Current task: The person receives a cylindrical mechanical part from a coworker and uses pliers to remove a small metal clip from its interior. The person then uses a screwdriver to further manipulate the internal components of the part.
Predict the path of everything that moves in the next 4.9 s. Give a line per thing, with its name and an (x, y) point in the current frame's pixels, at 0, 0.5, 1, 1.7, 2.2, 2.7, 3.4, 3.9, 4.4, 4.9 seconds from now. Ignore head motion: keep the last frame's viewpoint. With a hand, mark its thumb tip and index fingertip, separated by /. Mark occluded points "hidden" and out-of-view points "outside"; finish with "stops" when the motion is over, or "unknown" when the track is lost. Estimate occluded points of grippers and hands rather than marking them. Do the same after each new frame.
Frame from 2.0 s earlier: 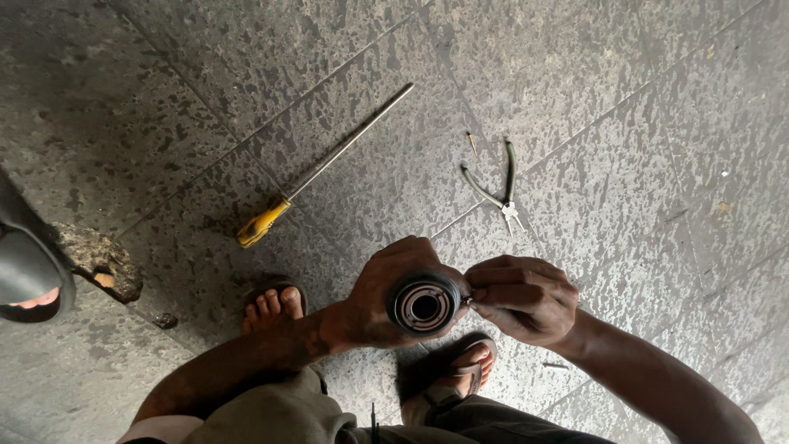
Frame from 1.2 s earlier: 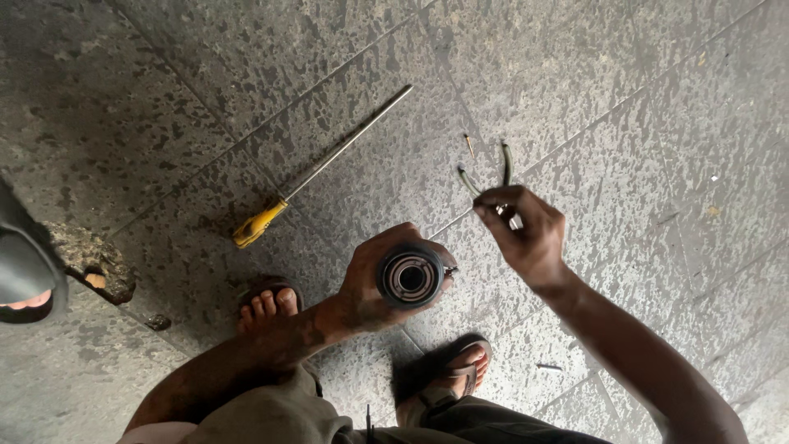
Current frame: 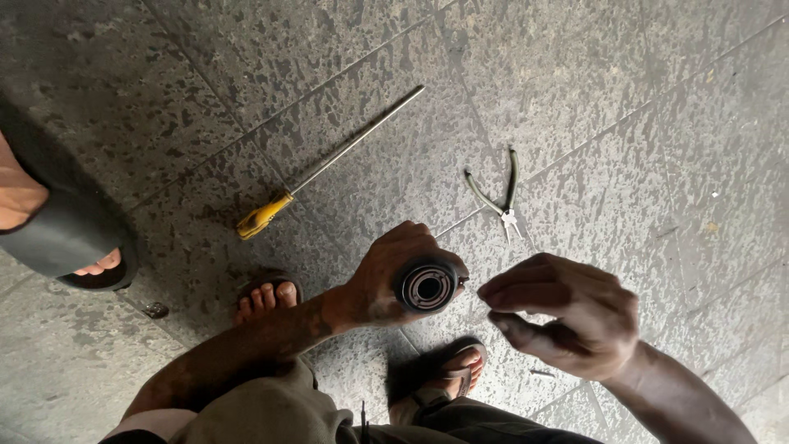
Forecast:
black cylindrical mechanical part with copper-colored ring: (427, 286) (431, 289) (429, 287) (430, 290) (431, 286) (428, 287) (417, 285) (416, 281) (420, 275) (434, 270)
left hand: (461, 297)/(461, 272) (461, 304)/(458, 275) (460, 298)/(456, 266) (461, 298)/(457, 264) (458, 301)/(459, 263) (458, 300)/(457, 260) (457, 297)/(455, 276) (456, 296)/(457, 271) (459, 299)/(459, 262) (454, 277)/(458, 237)
right hand: (499, 319)/(507, 306) (451, 314)/(454, 302) (443, 306)/(442, 290) (447, 319)/(445, 297) (449, 311)/(451, 294) (447, 310)/(447, 291) (481, 284)/(490, 276) (463, 290)/(477, 277) (468, 285)/(481, 271) (462, 270)/(466, 281)

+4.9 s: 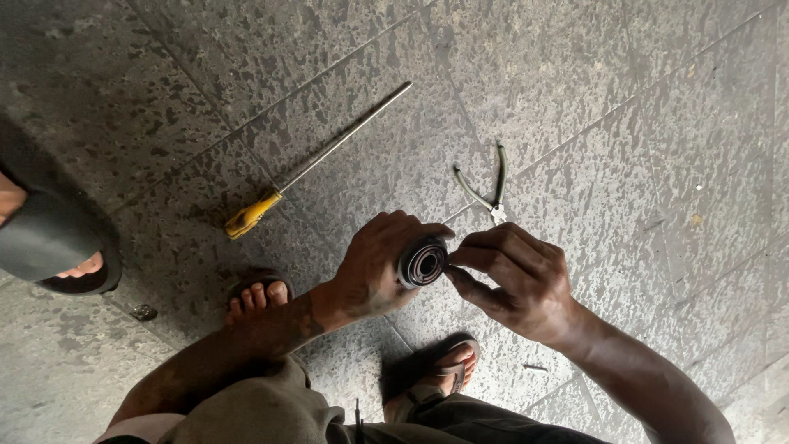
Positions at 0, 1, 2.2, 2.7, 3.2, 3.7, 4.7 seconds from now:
black cylindrical mechanical part with copper-colored ring: (423, 263) (410, 269) (382, 234) (346, 214) (364, 217) (390, 226) (427, 362)
small metal clip: (448, 261) hidden hidden hidden hidden hidden (520, 302)
left hand: (443, 270)/(446, 230) (431, 270)/(440, 247) (381, 248)/(387, 224) (329, 219)/(326, 219) (399, 218)/(390, 203) (407, 222)/(419, 197) (472, 358)/(487, 333)
right hand: (451, 262)/(454, 273) (501, 177)/(505, 178) (428, 159)/(416, 163) (369, 188)/(337, 192) (417, 202)/(408, 171) (437, 216)/(444, 176) (516, 328)/(522, 293)

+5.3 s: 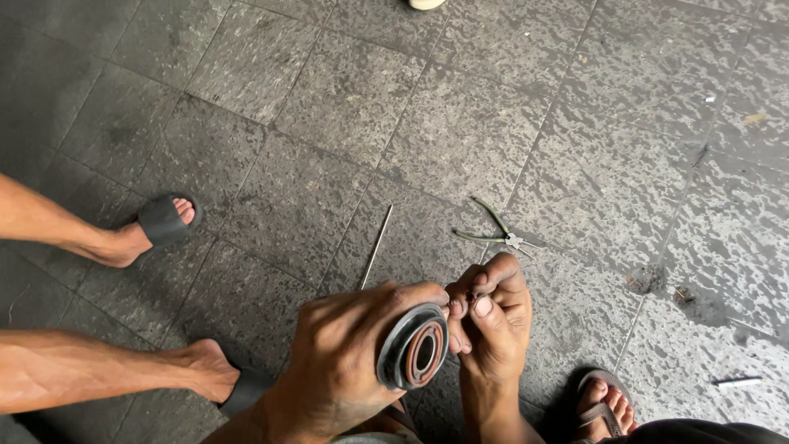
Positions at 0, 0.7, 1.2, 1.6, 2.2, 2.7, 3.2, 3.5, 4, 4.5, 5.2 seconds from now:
black cylindrical mechanical part with copper-colored ring: (413, 348) (421, 364) (410, 348) (403, 343) (390, 330) (392, 335) (402, 342) (391, 333) (380, 324) (373, 328) (373, 306)
small metal clip: (473, 297) (460, 308) (444, 302) (441, 300) (447, 294) (441, 298) (436, 290) (441, 288) (438, 299) (426, 314) (437, 291)
left hand: (445, 328)/(434, 291) (456, 347)/(436, 301) (437, 327)/(422, 291) (429, 325)/(420, 289) (429, 315)/(420, 283) (427, 321)/(420, 287) (422, 315)/(422, 284) (423, 313)/(425, 279) (426, 314)/(421, 288) (417, 325)/(410, 307) (418, 306)/(419, 286)
right hand: (485, 300)/(484, 286) (474, 308)/(468, 295) (459, 303)/(462, 288) (451, 304)/(457, 286) (455, 298)/(462, 285) (448, 301)/(453, 287) (445, 296)/(449, 284) (451, 291)/(453, 279) (447, 302)/(447, 288) (437, 313)/(434, 304) (450, 293)/(444, 284)

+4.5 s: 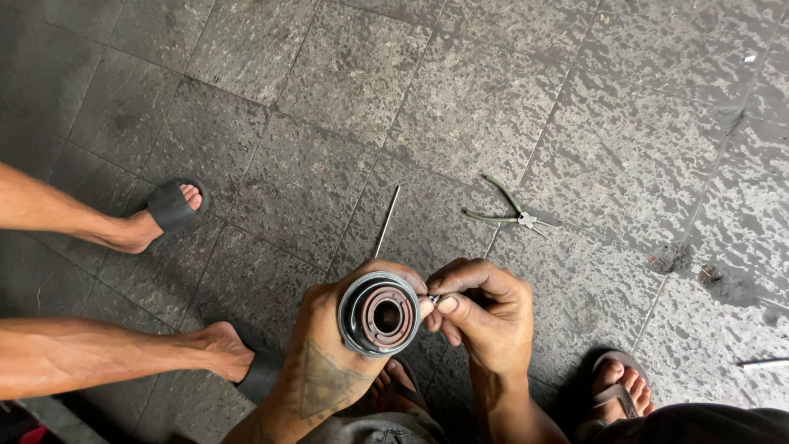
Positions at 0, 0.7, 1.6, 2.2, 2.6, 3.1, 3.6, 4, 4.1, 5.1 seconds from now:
black cylindrical mechanical part with copper-colored ring: (378, 314) (378, 292) (393, 295) (392, 302) (391, 301) (393, 307) (384, 310) (360, 305) (357, 306) (337, 316)
green-handled needle-nose pliers: (519, 217) (519, 217) (519, 217) (519, 217) (519, 217) (519, 217) (519, 217) (519, 217) (519, 217) (480, 194)
small metal clip: (434, 298) (445, 274) (406, 305) (405, 310) (402, 311) hidden hidden hidden hidden hidden
left hand: (424, 310)/(416, 292) (425, 291)/(426, 270) (419, 283)/(405, 250) (420, 289)/(403, 253) (418, 287)/(403, 254) (423, 295)/(404, 256) (415, 285)/(406, 261) (393, 278)/(380, 256) (389, 278)/(377, 257) (377, 286)/(360, 269)
right hand: (445, 297)/(443, 288) (460, 276)/(453, 267) (408, 318)/(417, 292) (411, 322)/(420, 298) (410, 323)/(419, 300) (408, 322)/(424, 302) (459, 276)/(469, 263) (437, 232)/(439, 227) (437, 240)/(438, 233) (483, 190)/(505, 148)

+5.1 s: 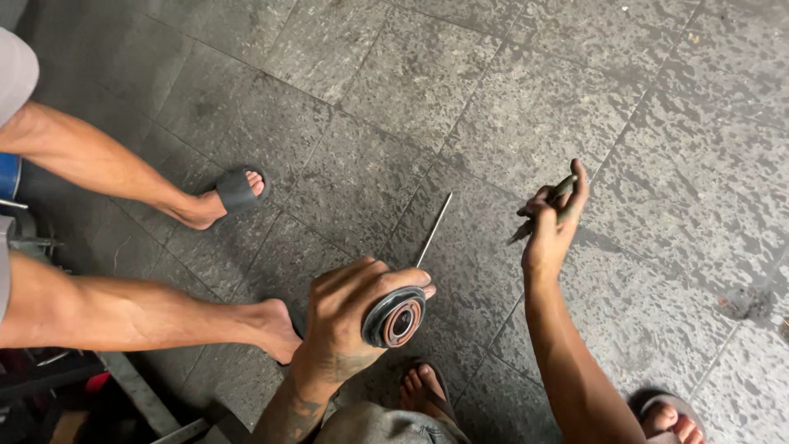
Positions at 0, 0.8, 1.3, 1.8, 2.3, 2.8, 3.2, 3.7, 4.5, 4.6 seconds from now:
black cylindrical mechanical part with copper-colored ring: (394, 318) (418, 307) (421, 309) (424, 311) (429, 314) (423, 322) (421, 324) (426, 331) stops
green-handled needle-nose pliers: (540, 213) (573, 343) (552, 339) (548, 337) (544, 337) (551, 355) (536, 355) (528, 350) (504, 338) (512, 343)
left hand: (434, 295)/(421, 276) (448, 281)/(438, 255) (449, 287)/(438, 260) (452, 291)/(442, 261) (454, 294)/(447, 263) (457, 300)/(448, 277) (459, 305)/(449, 285) (464, 331)/(459, 307) (460, 338)/(458, 315) (460, 338)/(460, 317)
right hand: (542, 209)/(570, 169) (714, 392)/(756, 338) (700, 401)/(744, 341) (707, 420)/(738, 356) (748, 424)/(752, 368) (748, 409)/(740, 394) (759, 422)/(783, 420) (730, 410)/(733, 410) (672, 412)/(653, 394) (708, 418)/(677, 388)

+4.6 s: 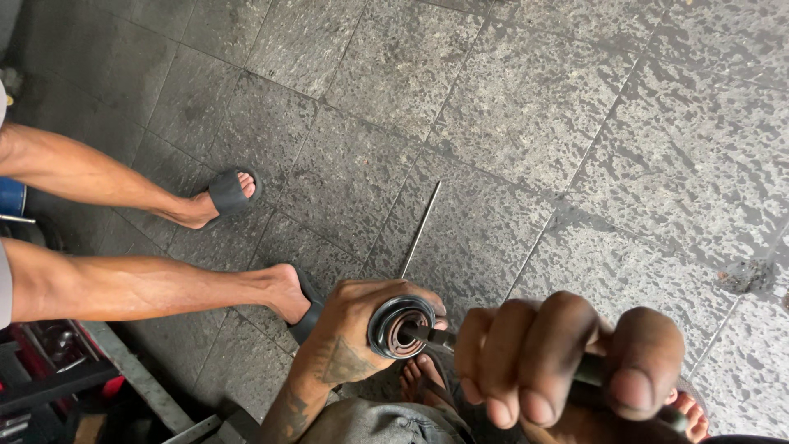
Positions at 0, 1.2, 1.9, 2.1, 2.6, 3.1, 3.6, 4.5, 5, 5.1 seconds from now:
black cylindrical mechanical part with copper-colored ring: (401, 327) (402, 328) (375, 318) (373, 319) (373, 319) (365, 317) (363, 317) (365, 324) stops
green-handled needle-nose pliers: (452, 340) (468, 341) (469, 348) (460, 352) (448, 353) (446, 351) (443, 353) (436, 361) stops
left hand: (435, 331)/(433, 309) (433, 330)/(431, 309) (398, 287)/(382, 264) (397, 289)/(381, 264) (400, 280)/(381, 265) (395, 279)/(374, 264) (393, 279)/(373, 262) (386, 282)/(366, 265) (392, 286)/(369, 271) (395, 289)/(374, 273)
right hand: (659, 413)/(624, 383) (725, 425)/(655, 375) (675, 413)/(665, 367) (654, 433)/(661, 377) (670, 430)/(622, 410) (674, 439)/(634, 422) (676, 433)/(629, 415) (658, 428)/(646, 384) outside/(631, 415) outside/(631, 421)

